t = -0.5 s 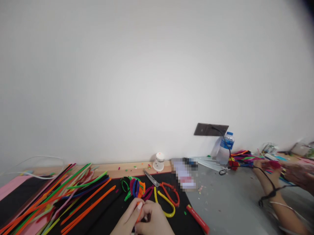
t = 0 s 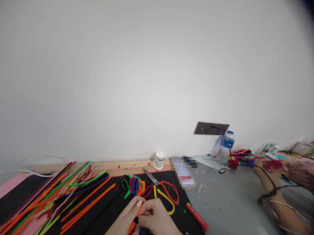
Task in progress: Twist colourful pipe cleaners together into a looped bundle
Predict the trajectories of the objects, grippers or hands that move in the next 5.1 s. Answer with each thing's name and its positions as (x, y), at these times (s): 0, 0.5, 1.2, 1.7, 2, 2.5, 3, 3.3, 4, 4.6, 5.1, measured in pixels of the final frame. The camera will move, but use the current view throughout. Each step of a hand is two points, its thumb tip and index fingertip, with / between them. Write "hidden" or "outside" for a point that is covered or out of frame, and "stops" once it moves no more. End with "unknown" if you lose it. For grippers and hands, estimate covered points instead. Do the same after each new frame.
orange pipe cleaner bunch: (135, 221) (135, 222) (140, 214) (140, 210) (140, 212) (139, 210) (137, 214) (131, 204) (123, 194) (124, 195) (126, 201)
short purple pipe cleaner bunch: (141, 231) (141, 231) (141, 231) (141, 231) (141, 231) (141, 231) (141, 231) (141, 231) (138, 196) (139, 193) (138, 202)
left hand: (143, 200)/(146, 205) (144, 201)/(146, 204) (144, 202)/(147, 203) (143, 209)/(145, 194) (142, 216)/(146, 198) (144, 211)/(149, 200) (143, 216)/(146, 196) (138, 204)/(139, 207) (130, 192)/(125, 204) (128, 188)/(127, 203) (127, 189)/(135, 192)
right hand: (135, 222)/(139, 221) (135, 227)/(137, 223) (138, 225)/(141, 223) (143, 206)/(144, 210) (142, 205)/(145, 211) (141, 211)/(145, 207) (144, 210)/(143, 216) (145, 210)/(148, 207) (149, 201)/(146, 202) (150, 201)/(148, 201) (148, 207)/(146, 207)

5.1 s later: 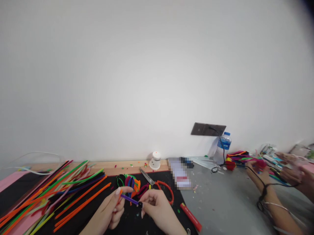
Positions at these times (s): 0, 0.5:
short purple pipe cleaner bunch: (132, 200) (125, 203)
left hand: (121, 187)/(129, 191) (128, 197)/(136, 189)
right hand: (141, 206)/(140, 206) (134, 210)/(137, 208)

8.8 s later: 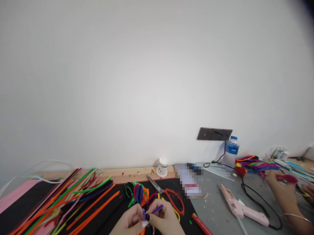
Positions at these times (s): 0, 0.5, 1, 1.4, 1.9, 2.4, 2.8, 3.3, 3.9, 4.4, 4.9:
orange pipe cleaner bunch: (143, 231) (143, 233) (138, 233) (136, 229) (138, 227) (140, 227) (144, 230) (139, 229) (143, 231) outside outside
short purple pipe cleaner bunch: (149, 213) (147, 215) (148, 207) (146, 209) (144, 206) (144, 206) (144, 204) (143, 205) (143, 208) outside (154, 234)
left hand: (150, 221)/(144, 223) (149, 219)/(148, 222) (148, 208)/(143, 220) (144, 203)/(140, 216) (143, 203)/(141, 214) (145, 207)/(143, 215) (145, 209)/(145, 206) (145, 207)/(143, 217) (147, 211)/(147, 211) outside unknown
right hand: (145, 218)/(150, 216) (144, 217)/(149, 215) (149, 208)/(151, 214) (150, 208)/(154, 216) (147, 211)/(150, 210) (140, 224)/(145, 215) (145, 221)/(149, 213) (144, 221)/(149, 220) (148, 223)/(151, 217) outside outside

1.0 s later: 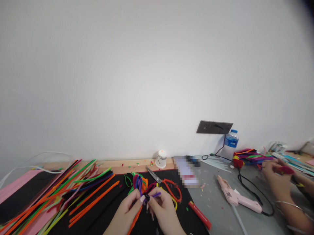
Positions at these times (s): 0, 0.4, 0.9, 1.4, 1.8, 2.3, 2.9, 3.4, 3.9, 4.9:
orange pipe cleaner bunch: (136, 219) (135, 215) (137, 213) (138, 214) (142, 216) (138, 215) (141, 217) (145, 227) (146, 231) (139, 218)
short purple pipe cleaner bunch: (146, 195) (144, 197) (142, 195) (143, 194) (142, 192) (142, 193) (141, 196) (147, 232) (151, 220) (146, 196)
left hand: (146, 196)/(142, 208) (142, 192)/(139, 204) (141, 192)/(140, 202) (143, 196)/(142, 203) (144, 197)/(143, 195) (144, 195)/(141, 204) (145, 199)/(145, 199) outside/(147, 232) unknown
right hand: (147, 196)/(149, 202) (148, 197)/(152, 204) (145, 199)/(149, 198) (139, 210)/(144, 203) (143, 208)/(147, 201) (142, 208)/(147, 207) (146, 210)/(148, 204) outside/(145, 230) (146, 232)/(148, 225) (146, 205)/(148, 201)

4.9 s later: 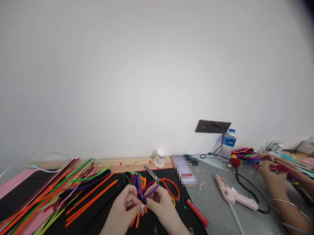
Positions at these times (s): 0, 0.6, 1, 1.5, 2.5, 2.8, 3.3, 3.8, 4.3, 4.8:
orange pipe cleaner bunch: (137, 217) (140, 215) (142, 214) (146, 219) (146, 204) (139, 190) (138, 187) (140, 187) (145, 198) (140, 189)
short purple pipe cleaner bunch: (144, 195) (138, 193) (140, 194) (138, 212) (141, 213) (137, 207) (138, 204) (141, 199) (147, 198) (141, 189)
left hand: (144, 203)/(137, 200) (143, 198)/(142, 200) (141, 201)/(146, 193) (145, 204)/(146, 208) (145, 203)/(137, 215) (137, 193)/(131, 209) (135, 191)/(130, 207) (138, 194)/(132, 211) (143, 200)/(134, 217) (136, 193)/(131, 210)
right hand: (144, 203)/(146, 200) (145, 199)/(148, 204) (145, 196)/(149, 201) (146, 201)/(149, 204) (149, 193)/(153, 201) (152, 190)/(154, 192) (144, 212)/(146, 215) (153, 197)/(154, 207) (155, 193)/(162, 203) (153, 189)/(154, 194)

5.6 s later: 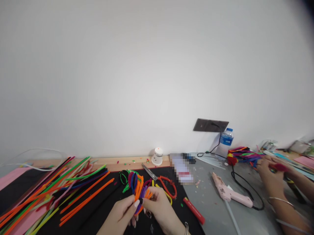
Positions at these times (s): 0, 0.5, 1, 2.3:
orange pipe cleaner bunch: (140, 194) (140, 198) (141, 210) (139, 211)
short purple pipe cleaner bunch: (143, 195) (142, 195) (144, 214) hidden
left hand: (141, 200)/(138, 215) (144, 205)/(139, 220) (147, 211)/(140, 228) (133, 212)/(136, 223)
right hand: (139, 198)/(143, 203) (139, 199)/(144, 203) (141, 198)/(147, 203) (144, 200)/(148, 212)

